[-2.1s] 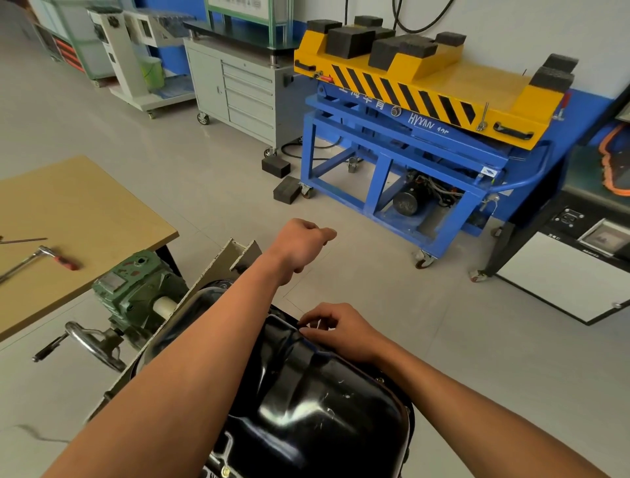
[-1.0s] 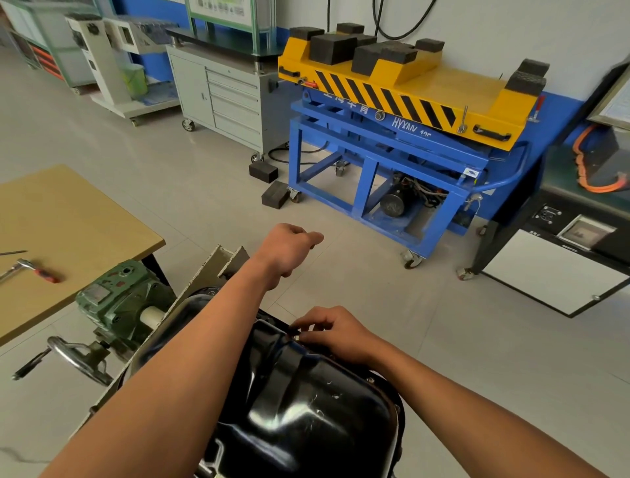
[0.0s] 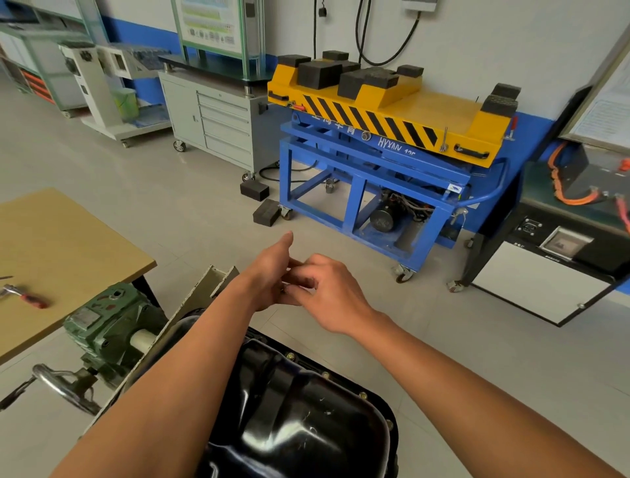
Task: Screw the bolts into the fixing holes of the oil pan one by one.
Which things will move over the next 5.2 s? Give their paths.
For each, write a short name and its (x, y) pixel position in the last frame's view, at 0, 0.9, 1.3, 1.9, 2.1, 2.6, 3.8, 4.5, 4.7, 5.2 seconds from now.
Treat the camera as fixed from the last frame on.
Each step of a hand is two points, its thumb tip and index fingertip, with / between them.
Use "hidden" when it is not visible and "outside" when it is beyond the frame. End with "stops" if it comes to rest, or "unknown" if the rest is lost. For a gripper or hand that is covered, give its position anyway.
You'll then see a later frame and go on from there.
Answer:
small metal bolt: (285, 283) (276, 294) hidden hidden hidden (263, 335) stops
left hand: (292, 232)/(307, 271) (258, 243)/(258, 258) (228, 293)/(220, 308) (224, 297)/(223, 305) (225, 296)/(224, 304) (218, 294)/(211, 317) stops
right hand: (285, 285)/(284, 280) (279, 291)/(274, 289) (270, 332)/(272, 335) (259, 333)/(261, 333) (270, 335)/(272, 335) (258, 335)/(254, 337) (267, 333)/(263, 337) (260, 338)/(257, 341) (264, 329)/(270, 335) (263, 331)/(268, 331)

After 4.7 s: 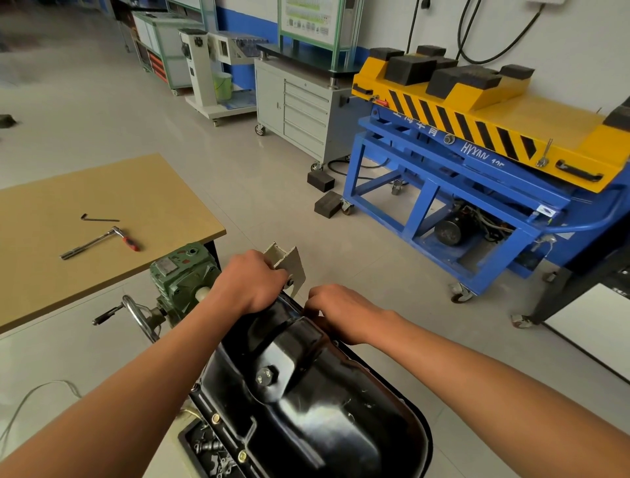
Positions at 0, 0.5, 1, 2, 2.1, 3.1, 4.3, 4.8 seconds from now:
left hand: (281, 269)/(271, 284) (281, 269)/(270, 284) (279, 269)/(272, 284) (280, 269)/(273, 284) (280, 269)/(273, 283) (281, 269)/(272, 284) (279, 271)/(267, 288) (260, 309)/(281, 294)
right hand: (314, 312)/(318, 318) (313, 313)/(317, 315) (306, 314)/(308, 314) (315, 312)/(312, 316) (314, 312)/(314, 315) (319, 311)/(313, 315) (325, 309)/(318, 314) (398, 387)/(379, 380)

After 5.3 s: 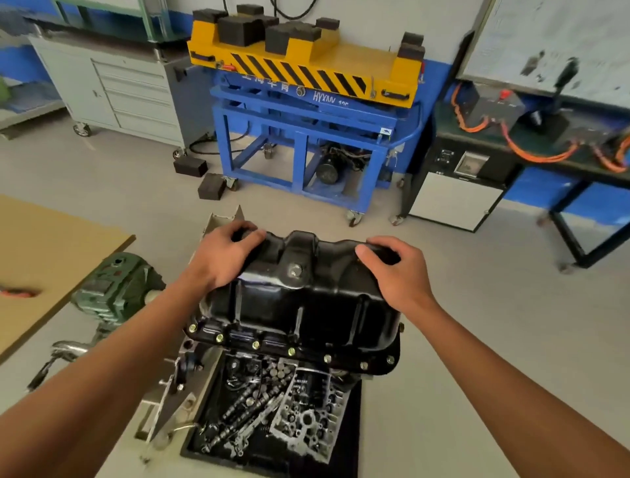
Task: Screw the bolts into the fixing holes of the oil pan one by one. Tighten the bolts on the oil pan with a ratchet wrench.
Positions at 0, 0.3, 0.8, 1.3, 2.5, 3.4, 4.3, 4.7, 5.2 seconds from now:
ratchet wrench with red handle and extension: (6, 293) (6, 293) outside (1, 296) (310, 129) (279, 209) (299, 229) (299, 213) (282, 193)
left hand: (261, 229)/(261, 236) (252, 230)/(248, 232) outside outside (318, 157)/(302, 166) (273, 211)/(263, 211) (287, 232)/(287, 232) (291, 227)/(277, 232) (286, 226)/(284, 228)
right hand: (357, 249)/(363, 243) (348, 244)/(355, 235) (10, 244)/(17, 240) outside (300, 126)/(321, 132) (252, 191)/(274, 194) (276, 213)/(292, 213) (280, 201)/(297, 188) (292, 193)/(280, 201)

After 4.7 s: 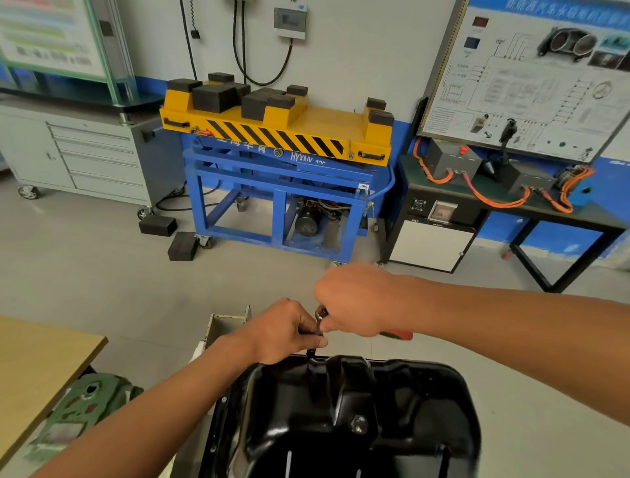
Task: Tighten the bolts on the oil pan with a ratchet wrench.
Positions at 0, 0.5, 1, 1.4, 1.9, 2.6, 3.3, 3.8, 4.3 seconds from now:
ratchet wrench with red handle and extension: (323, 315) (301, 294) (319, 322) (319, 322) (304, 303) (325, 338) (309, 319) (328, 317) (310, 321)
left hand: (323, 341)/(307, 349) (317, 340)/(313, 342) (328, 331)/(307, 344) (327, 327)/(304, 344) (325, 335)/(316, 342) (327, 336)/(309, 352) (330, 331)/(326, 339) stops
right hand: (318, 322)/(342, 311) (330, 310)/(314, 318) (330, 310)/(343, 314) (328, 316)/(341, 318) (325, 312)/(325, 318) (316, 301)/(338, 327) (311, 325)/(331, 314) (330, 299)/(338, 308) (324, 323)/(309, 320)

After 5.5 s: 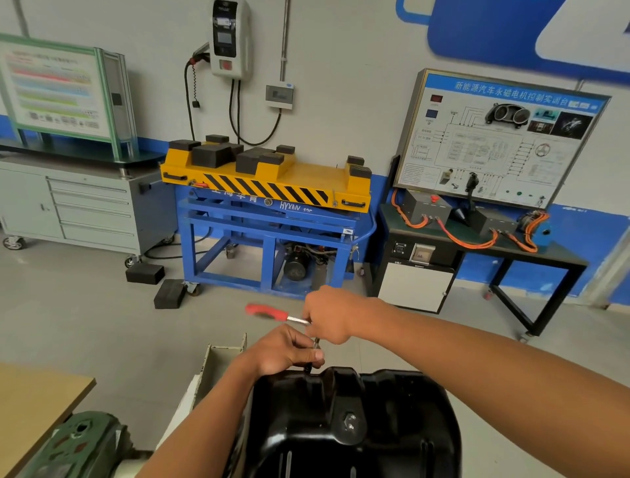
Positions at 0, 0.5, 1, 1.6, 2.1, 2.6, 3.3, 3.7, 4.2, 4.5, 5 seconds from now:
ratchet wrench with red handle and extension: (306, 323) (308, 332) (319, 327) (326, 338) (317, 328) (306, 337) (320, 329) (324, 327) (305, 347) (308, 343) (321, 328)
right hand: (313, 329)/(323, 334) (309, 337)/(325, 335) (320, 315)/(319, 286) (331, 327)/(310, 334) (320, 314)/(328, 322) (309, 338)/(325, 337) (317, 314)/(324, 325) (324, 322)/(331, 339) (318, 336)/(319, 345) (314, 340)/(317, 344) (315, 319)/(324, 319)

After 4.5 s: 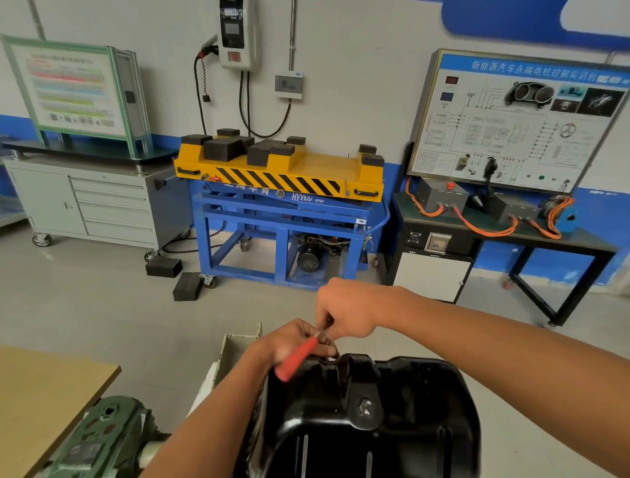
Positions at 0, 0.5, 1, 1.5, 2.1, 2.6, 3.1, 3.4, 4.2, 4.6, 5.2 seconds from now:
ratchet wrench with red handle and extension: (322, 331) (335, 316) (334, 316) (336, 336) (329, 315) (331, 315) (318, 319) (329, 328) (317, 316) (327, 305) (334, 317)
left hand: (331, 353)/(332, 352) (334, 349)/(334, 349) (336, 342)/(335, 340) (331, 343)/(337, 339) (335, 344)/(334, 344) (337, 346)/(335, 350) (335, 345)/(326, 349) (333, 347)/(326, 351) (335, 345)/(334, 347) stops
right hand: (328, 328)/(331, 332) (328, 307)/(338, 307) (322, 304)/(335, 305) (337, 327)/(325, 337) (321, 301)/(339, 317) (327, 299)/(348, 323) (329, 325)/(315, 321) (341, 314)/(319, 328) (324, 325)/(345, 322) (319, 305)/(344, 329) (326, 306)/(347, 331)

